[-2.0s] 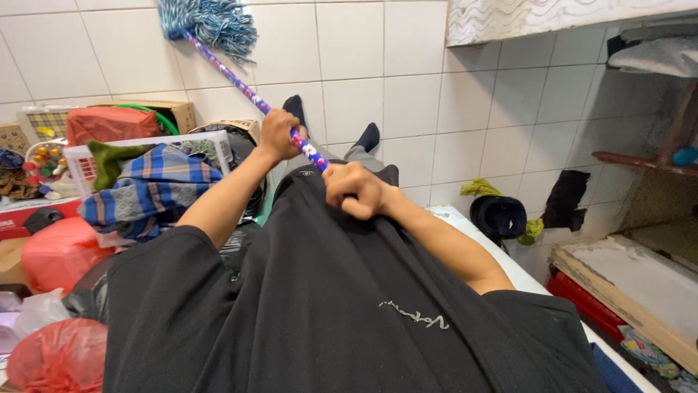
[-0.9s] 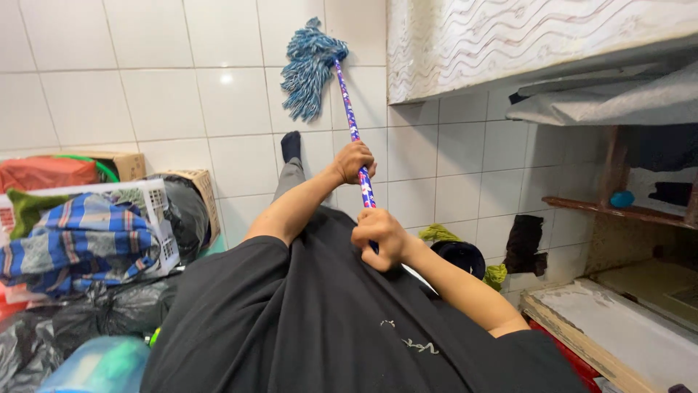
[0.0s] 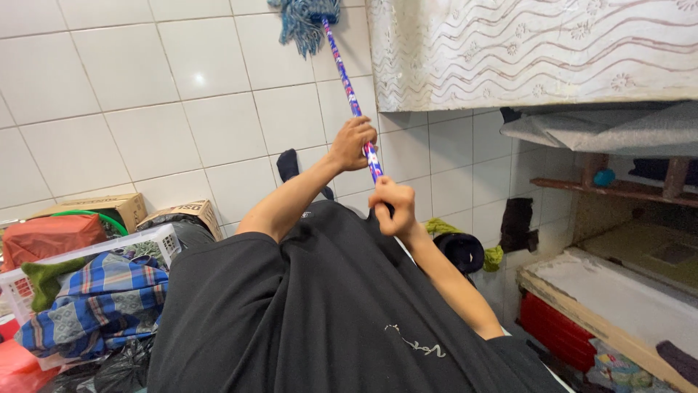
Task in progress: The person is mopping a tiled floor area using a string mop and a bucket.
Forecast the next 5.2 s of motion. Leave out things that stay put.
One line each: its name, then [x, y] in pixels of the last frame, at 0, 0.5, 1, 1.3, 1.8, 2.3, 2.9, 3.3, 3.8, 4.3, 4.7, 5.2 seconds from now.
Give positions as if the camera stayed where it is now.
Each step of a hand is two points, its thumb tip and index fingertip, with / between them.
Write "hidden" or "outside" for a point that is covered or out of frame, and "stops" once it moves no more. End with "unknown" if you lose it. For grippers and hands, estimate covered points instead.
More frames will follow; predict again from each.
blue string mop with patterned handle: [349, 90] [366, 110] [393, 73] [411, 89] [379, 164] [310, 232] [319, 270] [373, 247] [454, 221] [497, 228] [468, 253] [392, 299]
left hand: [371, 152]/[372, 139] [397, 180]/[387, 179] [419, 108]/[404, 109] [450, 109]/[433, 117] [437, 151]/[425, 160] [357, 203]/[353, 206] [373, 235]/[367, 244] [433, 235]/[426, 235] [492, 220]/[484, 220] [531, 222]/[525, 218] [505, 231]/[502, 223] [417, 254]/[415, 256]
right hand: [382, 204]/[374, 204] [407, 237]/[403, 236] [426, 164]/[423, 165] [484, 174]/[482, 172] [513, 226]/[508, 219] [429, 249]/[424, 243] [446, 298]/[440, 305] [517, 310]/[506, 320] [564, 286]/[552, 292] [622, 282]/[610, 286] [621, 292]/[607, 291] [509, 303]/[504, 294]

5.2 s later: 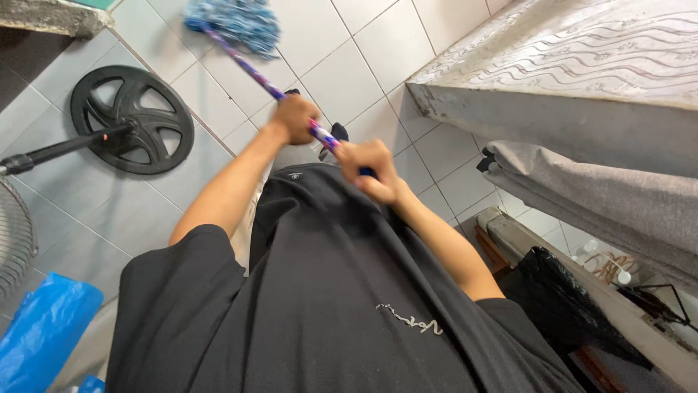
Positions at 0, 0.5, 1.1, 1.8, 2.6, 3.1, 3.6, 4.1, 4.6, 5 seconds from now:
blue string mop with patterned handle: [253, 73] [198, 52] [305, 60] [363, 50] outside outside outside outside outside outside
left hand: [312, 127]/[308, 127] [281, 104]/[278, 103] [357, 144]/[344, 134] [375, 146]/[365, 136] [410, 51]/[407, 42] outside outside outside outside outside
right hand: [359, 184]/[361, 181] [321, 143]/[319, 143] [355, 209]/[346, 210] [362, 208]/[360, 207] [427, 85]/[419, 71] [424, 2]/outside outside outside outside outside

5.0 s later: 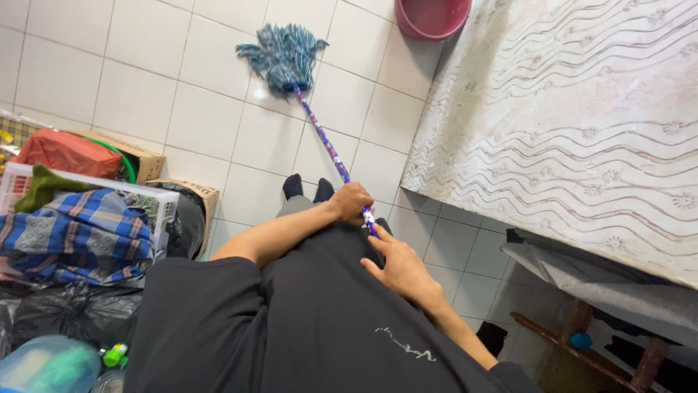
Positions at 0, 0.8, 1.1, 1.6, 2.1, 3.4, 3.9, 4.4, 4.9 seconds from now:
blue string mop with patterned handle: [326, 142] [274, 15] outside outside outside outside outside outside outside
left hand: [371, 213]/[363, 210] [320, 95]/[312, 72] [277, 13]/outside [288, 93]/[286, 89] [295, 84]/[292, 80] outside outside outside outside
right hand: [365, 264]/[370, 239] [298, 105]/[299, 97] [251, 29]/[259, 12] [239, 111]/[261, 104] [250, 74]/[275, 76] outside outside outside outside

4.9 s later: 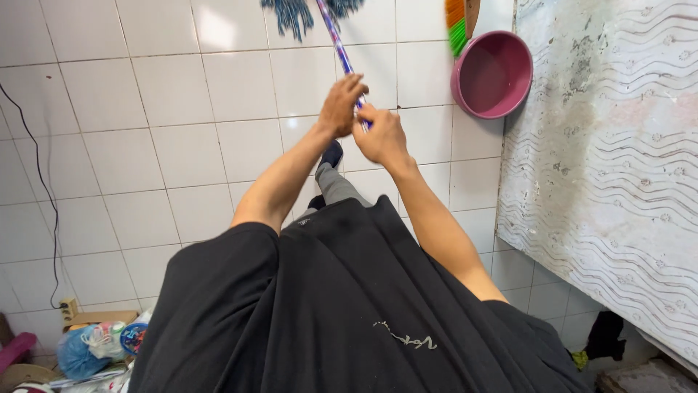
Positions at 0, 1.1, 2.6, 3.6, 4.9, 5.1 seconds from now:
blue string mop with patterned handle: [339, 47] [354, 56] outside outside outside outside
left hand: [364, 110]/[365, 92] [383, 169]/[369, 160] [359, 96]/[347, 84] [351, 60]/[356, 51] outside outside
right hand: [357, 123]/[356, 119] [370, 180]/[371, 174] [323, 12]/[341, 25] [337, 60]/[337, 53] outside outside

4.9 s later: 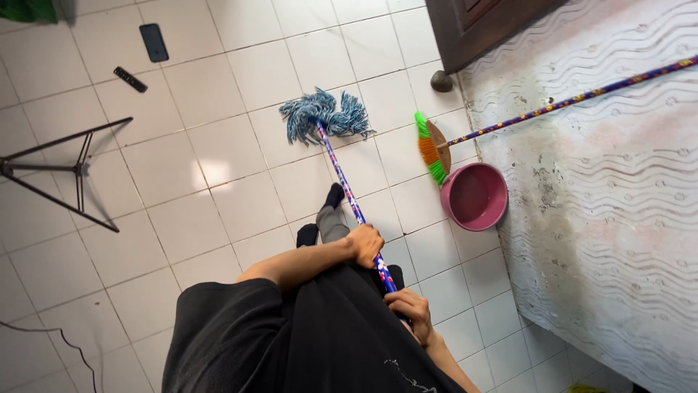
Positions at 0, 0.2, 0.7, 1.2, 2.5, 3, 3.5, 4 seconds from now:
blue string mop with patterned handle: [345, 186] [343, 157] [330, 84] [332, 87] [291, 19] [336, 96] [384, 179] [393, 144]
left hand: [371, 260]/[366, 252] [369, 227]/[366, 219] [362, 141]/[358, 136] [366, 157]/[360, 154] [299, 101]/[304, 88] [349, 176]/[342, 174] [396, 252]/[381, 245] [396, 226]/[384, 219]
right hand: [393, 319]/[391, 312] [393, 278]/[391, 270] [378, 174]/[376, 173] [389, 186]/[387, 185] [299, 112]/[298, 112] [357, 202]/[357, 206] [440, 293]/[427, 304] [414, 263]/[408, 272]

